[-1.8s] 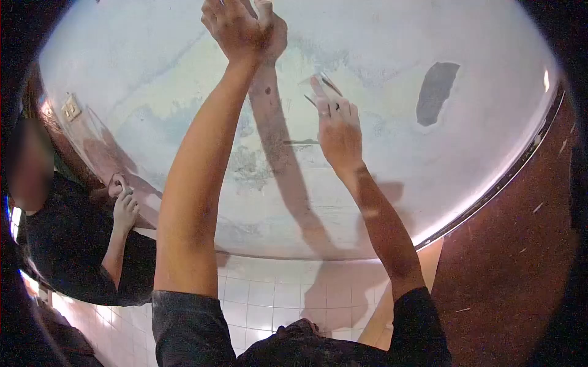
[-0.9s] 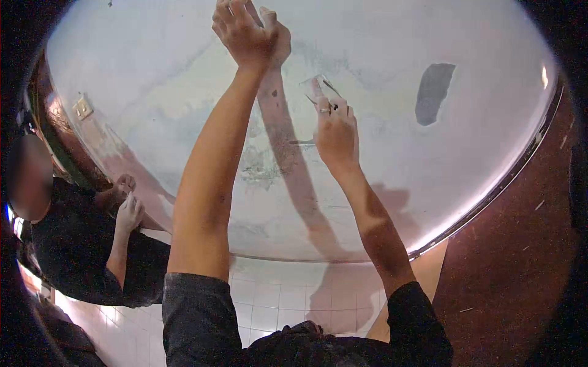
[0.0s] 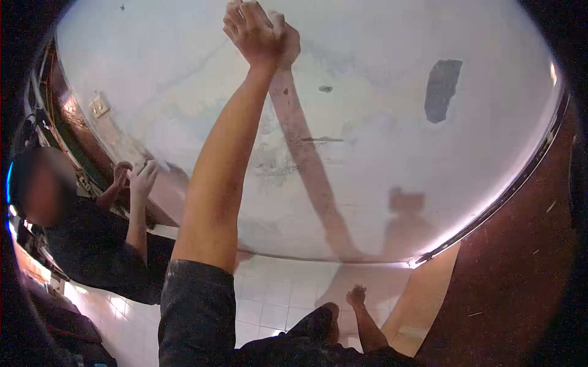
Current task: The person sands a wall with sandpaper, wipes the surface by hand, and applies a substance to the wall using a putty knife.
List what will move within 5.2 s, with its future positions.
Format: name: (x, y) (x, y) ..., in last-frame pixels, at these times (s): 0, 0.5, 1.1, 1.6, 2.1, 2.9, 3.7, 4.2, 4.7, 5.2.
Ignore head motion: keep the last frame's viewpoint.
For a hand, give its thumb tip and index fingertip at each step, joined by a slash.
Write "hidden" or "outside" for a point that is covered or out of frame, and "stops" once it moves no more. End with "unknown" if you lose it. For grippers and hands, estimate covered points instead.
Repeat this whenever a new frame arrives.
folded dusty sandpaper: (357, 290) (349, 289) hidden hidden hidden hidden hidden hidden (375, 294) (384, 173)
left hand: (280, 13)/(252, 1) (275, 13)/(249, 1) (278, 12)/(248, 2) (274, 15)/(256, 4) (275, 15)/(255, 3) (273, 14)/(253, 2) (271, 16)/(254, 5) stops
right hand: (346, 298)/(353, 288) (336, 287)/(346, 286) unknown

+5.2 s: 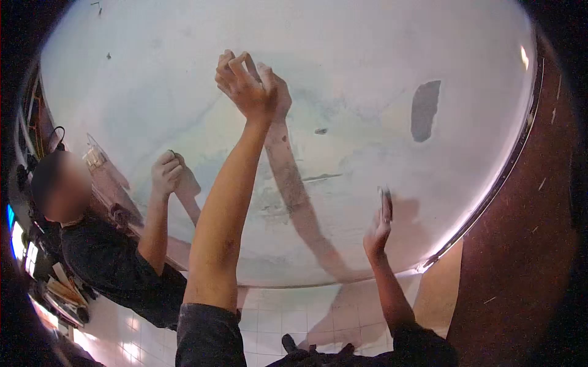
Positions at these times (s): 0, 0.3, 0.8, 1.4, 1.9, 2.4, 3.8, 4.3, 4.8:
folded dusty sandpaper: (384, 199) (338, 136) (333, 134) (322, 114) (319, 110) (331, 132) hidden (387, 287) (342, 298)
left hand: (262, 67)/(246, 56) (262, 67)/(245, 56) (260, 67)/(238, 55) (261, 67)/(253, 70) (261, 68)/(256, 66) (263, 72)/(259, 69) (264, 337)/(260, 337) (325, 301)/(325, 299) (341, 299)/(344, 301)
right hand: (377, 213)/(384, 193) (335, 153)/(335, 129) (335, 148)/(332, 127) (332, 136)/(316, 106) (328, 132)/(315, 105) (342, 149)/(331, 125) (376, 337)/(379, 334) (388, 293)/(383, 284) (346, 303)/(348, 298)

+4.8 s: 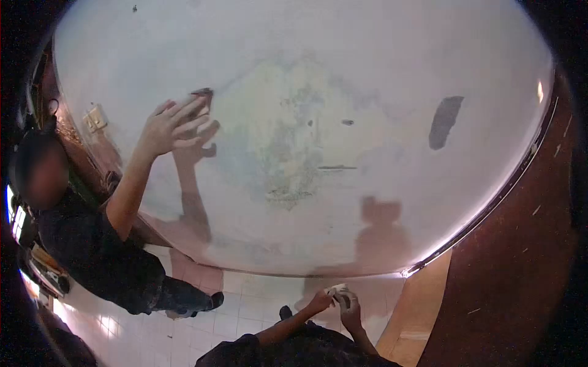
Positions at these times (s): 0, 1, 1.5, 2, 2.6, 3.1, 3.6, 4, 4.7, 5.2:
folded dusty sandpaper: (337, 292) (356, 208) (343, 155) (346, 139) (348, 152) (342, 156) (343, 129) (353, 130) (400, 301) (407, 339)
left hand: (335, 292)/(337, 295) (288, 202)/(290, 199) (279, 175)/(277, 177) (284, 195)/(280, 189) (286, 195)/(282, 189) (277, 180)/(276, 178) (276, 178)/(275, 182) (286, 205)/(285, 206) (387, 189)/(381, 158) (359, 107)/(332, 82)
right hand: (342, 296)/(344, 292) (347, 200)/(356, 202) (328, 146)/(343, 148) (332, 128)/(342, 134) (335, 140)/(344, 149) (338, 138)/(351, 140) (332, 118)/(345, 128) (339, 119)/(354, 129) (394, 298)/(400, 297) (414, 327)/(414, 330)

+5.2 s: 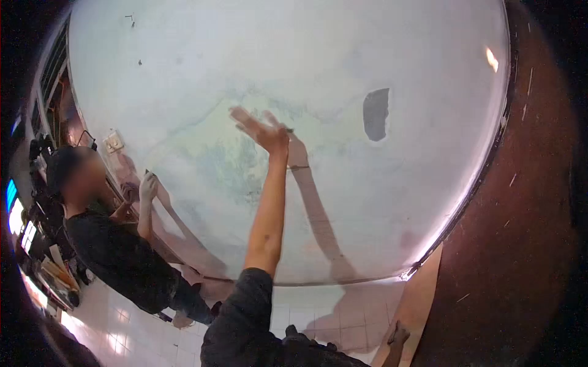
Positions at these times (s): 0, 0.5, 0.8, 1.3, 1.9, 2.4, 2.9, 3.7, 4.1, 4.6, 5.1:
folded dusty sandpaper: (395, 332) (366, 276) (319, 159) (295, 123) (305, 131) (299, 116) (292, 116) (305, 122) (304, 126) (299, 120) (302, 124)
left hand: (285, 115)/(261, 103) (261, 72)/(255, 52) (244, 65)/(237, 49) (240, 68)/(232, 52) (243, 65)/(236, 53) (245, 63)/(237, 52) (241, 69)/(233, 58) stops
right hand: (401, 320)/(402, 323) (363, 266)/(367, 269) (307, 161)/(320, 160) (283, 120)/(298, 123) (294, 123)/(307, 129) (287, 111)/(302, 115) (282, 115)/(295, 117) (297, 117)/(308, 121) (296, 122)/(306, 125) (289, 117)/(302, 118) (291, 124)/(305, 123)

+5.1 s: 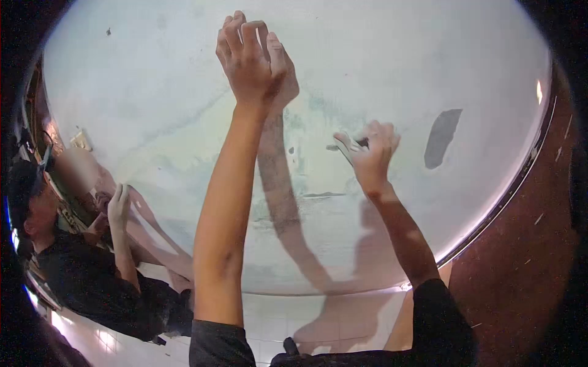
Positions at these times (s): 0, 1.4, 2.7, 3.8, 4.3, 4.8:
folded dusty sandpaper: (355, 142) (359, 135) (397, 343) (358, 349) (331, 337) (278, 319)
left hand: (274, 36)/(263, 23) (274, 33)/(262, 23) (349, 277)/(360, 265) (355, 352)/(352, 354) (327, 330)/(329, 329) (276, 310)/(280, 314)
right hand: (337, 138)/(361, 141) (341, 126)/(362, 135) (398, 333)/(402, 335) (354, 340)/(361, 343) (334, 328)/(346, 322) (277, 317)/(286, 309)

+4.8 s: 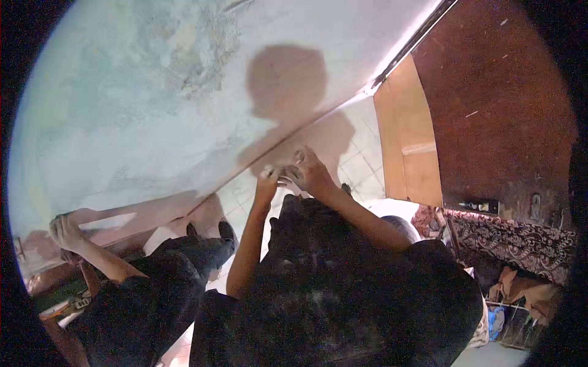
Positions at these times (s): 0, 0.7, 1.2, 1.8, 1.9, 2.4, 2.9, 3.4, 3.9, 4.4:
folded dusty sandpaper: (290, 175) (322, 73) outside outside outside outside outside outside outside outside
left hand: (280, 167)/(287, 168) (229, 95)/(235, 95) (140, 56)/(114, 60) (135, 69)/(111, 76) (138, 64)/(112, 69) stops
right hand: (288, 173)/(291, 157) (315, 78)/(318, 77) outside outside outside outside outside outside outside outside

